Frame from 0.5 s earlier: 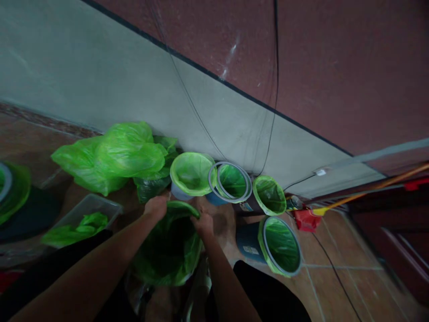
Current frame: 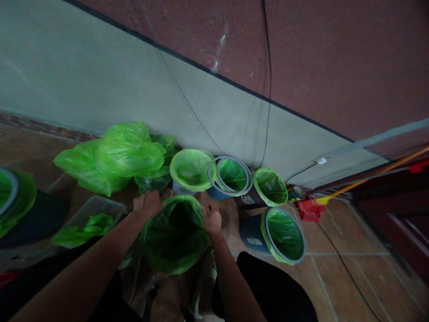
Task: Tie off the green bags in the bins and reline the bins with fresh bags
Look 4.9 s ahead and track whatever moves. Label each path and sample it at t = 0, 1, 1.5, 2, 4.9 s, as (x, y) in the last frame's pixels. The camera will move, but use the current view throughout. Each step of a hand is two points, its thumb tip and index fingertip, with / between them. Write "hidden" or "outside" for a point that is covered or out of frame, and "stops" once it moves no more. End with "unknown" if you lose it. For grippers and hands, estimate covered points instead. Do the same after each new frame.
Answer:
bin lined with green bag: (175, 234) (176, 236) (174, 238) (187, 224) (182, 234)
left hand: (164, 205)/(158, 200) (175, 199)/(179, 199) (170, 202)/(168, 204) (170, 202)/(162, 201) (181, 201)/(185, 199)

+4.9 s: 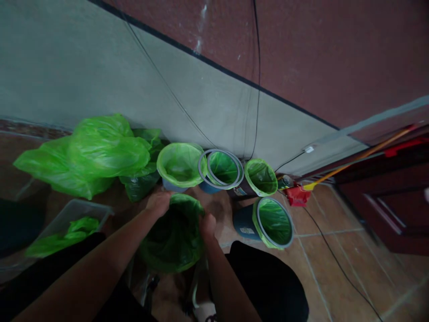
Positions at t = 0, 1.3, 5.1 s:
grey plastic bin ring: (220, 169) (220, 169) (176, 236)
left hand: (170, 200)/(174, 197) (178, 200)/(180, 200) (155, 211)/(158, 210)
right hand: (200, 216)/(200, 212) (196, 205)/(197, 203) (209, 240)/(204, 242)

